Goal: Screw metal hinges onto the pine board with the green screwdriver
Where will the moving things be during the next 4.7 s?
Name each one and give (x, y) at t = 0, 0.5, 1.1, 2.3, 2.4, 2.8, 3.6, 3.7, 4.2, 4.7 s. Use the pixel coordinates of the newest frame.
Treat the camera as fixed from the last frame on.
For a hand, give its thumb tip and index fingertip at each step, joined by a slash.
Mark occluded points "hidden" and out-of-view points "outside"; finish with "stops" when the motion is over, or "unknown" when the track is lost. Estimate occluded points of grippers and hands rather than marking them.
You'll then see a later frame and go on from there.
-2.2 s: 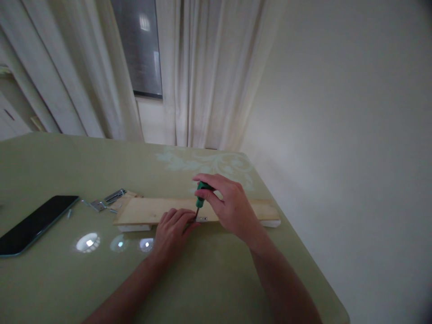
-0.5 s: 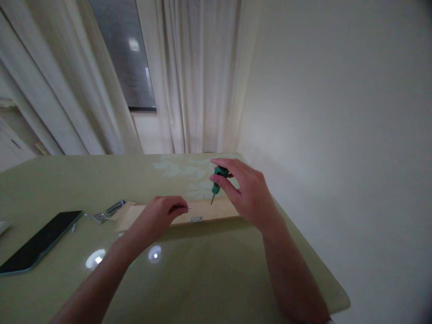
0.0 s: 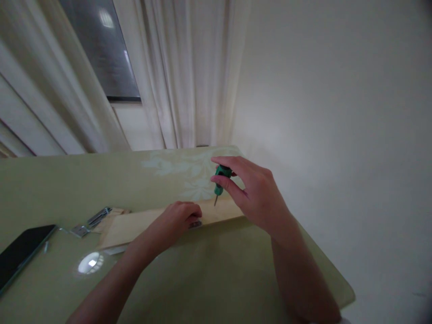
green screwdriver: (219, 186) (217, 187) (214, 192) (211, 196) (210, 197) (200, 200) (200, 198) (199, 199) (200, 202) (198, 204)
right hand: (214, 177)/(210, 163) (209, 179)/(207, 164) (207, 183)/(205, 166) (202, 189)/(202, 171) (201, 190)/(200, 172) (190, 194)/(188, 178) (193, 189)/(193, 173) (191, 190)/(190, 175) (193, 191)/(189, 173) (191, 196)/(179, 174)

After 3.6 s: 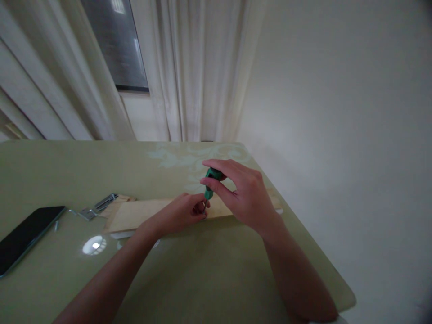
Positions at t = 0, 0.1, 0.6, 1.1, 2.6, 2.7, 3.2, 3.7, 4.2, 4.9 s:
green screwdriver: (209, 191) (208, 192) (210, 195) (207, 196) (203, 197) (204, 197) (207, 196) (219, 197) (214, 190) (219, 194)
right hand: (203, 181)/(203, 166) (201, 183)/(200, 168) (203, 184)/(199, 165) (201, 188)/(190, 165) (206, 186)/(195, 169) (206, 185)/(197, 171) (207, 185)/(206, 175) (211, 188)/(231, 179) (211, 194)/(219, 172) (212, 195)/(227, 179)

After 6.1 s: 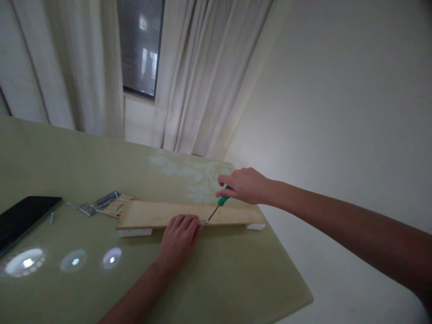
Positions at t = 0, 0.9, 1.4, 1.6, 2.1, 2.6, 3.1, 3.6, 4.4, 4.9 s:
right hand: (218, 196)/(225, 188) (223, 206)/(224, 191) (228, 208)/(217, 193) (219, 201)/(228, 195) (221, 187)/(229, 187) (223, 191)/(227, 186) (225, 198)/(222, 187) (220, 191)/(223, 186) (219, 201)/(219, 185) (219, 197)/(221, 188)

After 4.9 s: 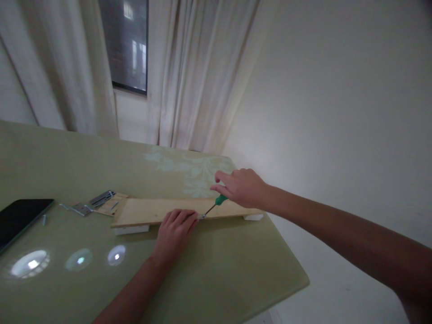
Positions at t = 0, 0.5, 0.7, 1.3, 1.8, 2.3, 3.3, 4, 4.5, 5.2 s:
green screwdriver: (219, 200) (220, 200) (219, 197) (219, 200) (222, 200) (217, 198) (217, 198) (213, 194) (212, 189) (219, 192)
right hand: (213, 190)/(216, 181) (213, 190)/(219, 182) (220, 201)/(214, 183) (211, 206)/(207, 180) (220, 200)/(217, 189) (209, 193)/(218, 187) (216, 195)/(217, 186) (209, 194)/(211, 183) (205, 186)/(202, 174) (221, 189)/(211, 173)

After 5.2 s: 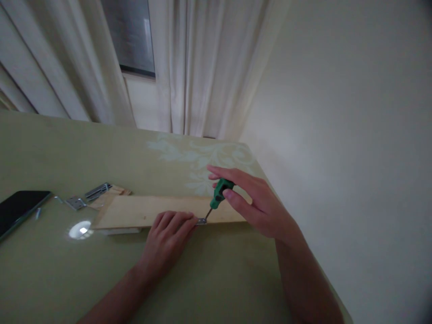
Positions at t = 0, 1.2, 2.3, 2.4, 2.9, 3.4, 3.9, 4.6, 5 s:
green screwdriver: (216, 201) (215, 207) (215, 201) (213, 205) (209, 207) (202, 208) (201, 219) (220, 248) (232, 247)
left hand: (193, 226)/(198, 221) (193, 226)/(193, 226) (194, 224)/(194, 221) (194, 224)/(194, 221) (194, 225)/(192, 223) (193, 225)/(192, 225) (195, 224)/(191, 224) (191, 218)/(189, 217) (184, 219)/(189, 214)
right hand: (221, 195)/(205, 171) (213, 203)/(202, 181) (207, 198)/(205, 182) (204, 202)/(203, 185) (208, 200)/(205, 177) (202, 207)/(191, 181) (206, 221)/(201, 204) (224, 261)/(224, 246) (233, 263)/(230, 245)

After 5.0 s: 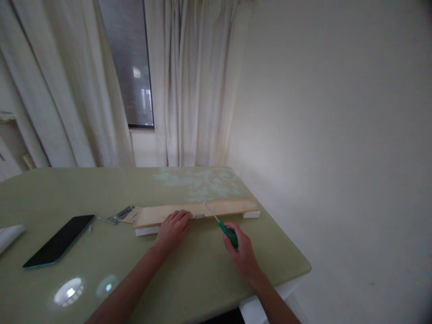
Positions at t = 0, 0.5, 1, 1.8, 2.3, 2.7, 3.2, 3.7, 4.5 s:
green screwdriver: (223, 227) (229, 225) (230, 202) (233, 191) (232, 198) (229, 201) stops
right hand: (225, 235)/(222, 227) (232, 229)/(230, 223) (231, 204)/(231, 202) (232, 196)/(235, 191) (240, 191)/(234, 196) (235, 193)/(232, 198) stops

